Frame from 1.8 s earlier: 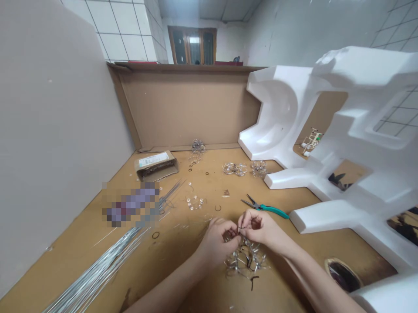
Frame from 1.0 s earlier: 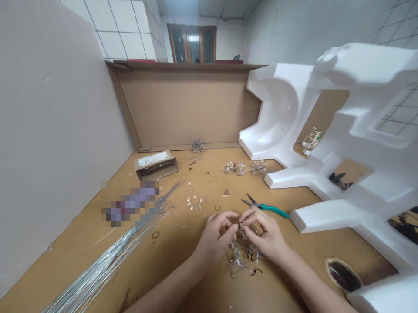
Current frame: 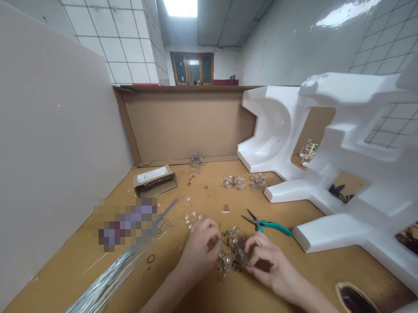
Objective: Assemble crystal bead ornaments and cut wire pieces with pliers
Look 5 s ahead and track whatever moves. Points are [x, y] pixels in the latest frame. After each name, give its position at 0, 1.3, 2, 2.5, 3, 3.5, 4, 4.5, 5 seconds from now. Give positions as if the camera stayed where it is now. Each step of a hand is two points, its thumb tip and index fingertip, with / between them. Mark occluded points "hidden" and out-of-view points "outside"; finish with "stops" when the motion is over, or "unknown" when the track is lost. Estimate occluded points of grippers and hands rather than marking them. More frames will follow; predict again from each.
wire and crystal bead ornament: [232, 253] [225, 254] [225, 254] [232, 253] [234, 259] [236, 251] [237, 256] [239, 259] [245, 283]
small dark ring: hidden [250, 217] [259, 222] [252, 227] [248, 236] [244, 240] hidden hidden hidden
left hand: [216, 243]/[221, 247] [227, 219]/[225, 222] [243, 218]/[240, 214] [227, 258]/[224, 251] [230, 293]/[234, 281] [228, 252]/[230, 255] [229, 259]/[237, 256] [234, 260]/[242, 260] [237, 262]/[238, 268]
right hand: [251, 266]/[254, 273] [252, 226]/[249, 227] [258, 228]/[260, 231] [255, 232]/[256, 234] [252, 243]/[252, 246] [248, 247]/[248, 249] [251, 253]/[253, 266] [243, 256]/[244, 266] [250, 270]/[251, 277]

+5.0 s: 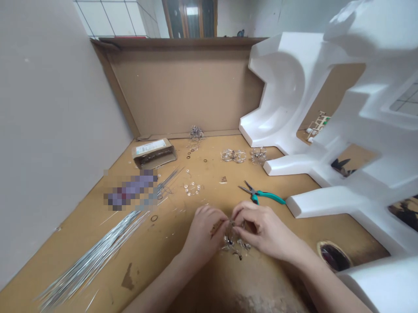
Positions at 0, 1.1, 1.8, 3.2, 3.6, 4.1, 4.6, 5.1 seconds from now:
wire and crystal bead ornament: [233, 238] [234, 242] [238, 246] [234, 224] [236, 220] [236, 226] [236, 228] [233, 223]
left hand: [228, 222]/[229, 227] [232, 231]/[236, 235] [229, 225]/[228, 231] [233, 203]/[235, 209] [233, 204]/[237, 209] [237, 214]/[240, 204] [239, 210]/[241, 199] [233, 201]/[239, 203]
right hand: [238, 229]/[239, 234] [235, 231]/[234, 231] [236, 225]/[234, 227] [234, 207]/[237, 206] [238, 200]/[242, 203] [238, 207]/[245, 206] [243, 203]/[244, 205] [243, 204]/[242, 207]

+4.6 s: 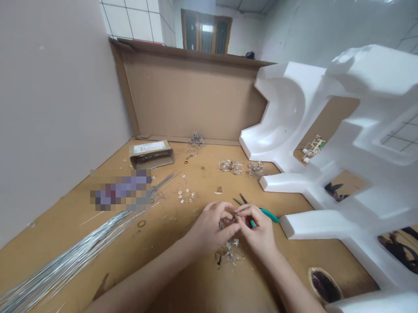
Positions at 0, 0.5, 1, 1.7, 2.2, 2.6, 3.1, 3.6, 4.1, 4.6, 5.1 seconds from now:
wire and crystal bead ornament: [229, 245] [226, 240] [226, 238] [228, 234] [225, 228] [229, 247] [229, 253] [229, 244] [229, 242] [231, 238] [228, 245]
left hand: [234, 226]/[237, 214] [229, 216]/[234, 218] [228, 217]/[232, 221] [227, 218]/[230, 221] [211, 209]/[214, 212] [221, 216]/[224, 221] [229, 223]/[229, 228] [231, 225]/[232, 227] [225, 225]/[228, 228] [227, 230]/[232, 223] [230, 235]/[230, 234]
right hand: [239, 218]/[240, 221] [238, 219]/[237, 222] [239, 220]/[238, 223] [238, 220]/[237, 224] [244, 230]/[249, 235] [232, 226]/[238, 229] [230, 231]/[233, 231] [234, 222]/[234, 224] [234, 220]/[236, 224] [233, 225]/[239, 225] [236, 224]/[241, 225]

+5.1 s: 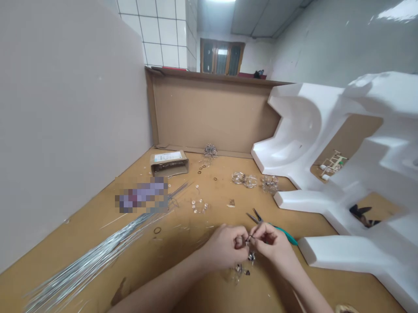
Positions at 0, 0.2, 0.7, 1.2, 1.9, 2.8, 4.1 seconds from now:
wire and crystal bead ornament: [244, 263] [245, 264] [243, 252] [235, 246] [227, 238] [230, 235] [232, 230]
left hand: [246, 251]/[246, 250] [249, 245]/[249, 248] [245, 232]/[250, 232] [232, 230]/[234, 234] [222, 219]/[226, 225] [230, 247]/[221, 221] [224, 237]/[222, 217]
right hand: [252, 239]/[257, 241] [254, 234]/[256, 238] [254, 235]/[254, 239] [245, 241]/[243, 239] [242, 239]/[246, 241] [246, 228]/[240, 217] [249, 234]/[245, 229]

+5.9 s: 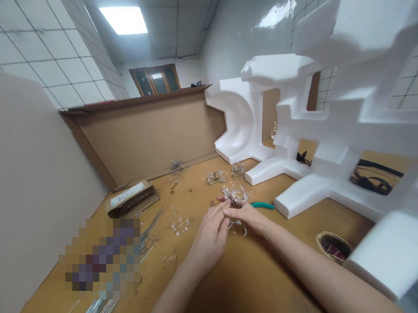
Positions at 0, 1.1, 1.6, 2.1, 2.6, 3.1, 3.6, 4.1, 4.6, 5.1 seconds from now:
wire and crystal bead ornament: [235, 204] [241, 204] [239, 210] [238, 207] [238, 205] [240, 203] [232, 207] [212, 201] [217, 209] [216, 213]
left hand: [230, 217]/[235, 203] [249, 243]/[257, 235] [222, 220]/[228, 192] [236, 228]/[225, 192] [232, 223]/[217, 196] [237, 220]/[222, 197] [226, 214]/[222, 201] [202, 203]/[200, 197] [206, 208]/[205, 199] [205, 213]/[204, 202]
right hand: [225, 210]/[219, 200] [230, 203]/[230, 202] [229, 206]/[228, 202] unknown

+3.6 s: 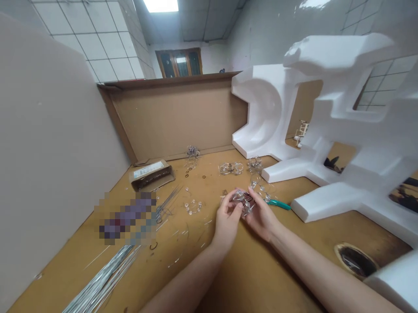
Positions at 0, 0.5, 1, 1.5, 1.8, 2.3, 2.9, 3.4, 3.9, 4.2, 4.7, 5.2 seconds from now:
wire and crystal bead ornament: [249, 198] [230, 189] [232, 198] [231, 201] [231, 204] [229, 203] [231, 196] [233, 193] [232, 195] [232, 199] [236, 195] [237, 197]
left hand: [242, 204]/[239, 191] [219, 189]/[217, 183] [222, 194]/[221, 186] [220, 199]/[219, 189] [218, 197]/[216, 194] [217, 197]/[215, 194] [219, 198]/[217, 186] [219, 195]/[215, 192] [217, 196]/[214, 194] [217, 197]/[215, 194] [224, 197]/[220, 195] [227, 196]/[224, 196]
right hand: [250, 188]/[238, 190] [249, 188]/[242, 190] [245, 200]/[244, 179] [245, 201]/[242, 191] [244, 219]/[238, 194] [240, 215]/[239, 199] [246, 201]/[244, 191] [249, 203]/[246, 188] [247, 205]/[243, 183] [248, 205]/[243, 189] [247, 198]/[243, 189] [248, 198]/[246, 187]

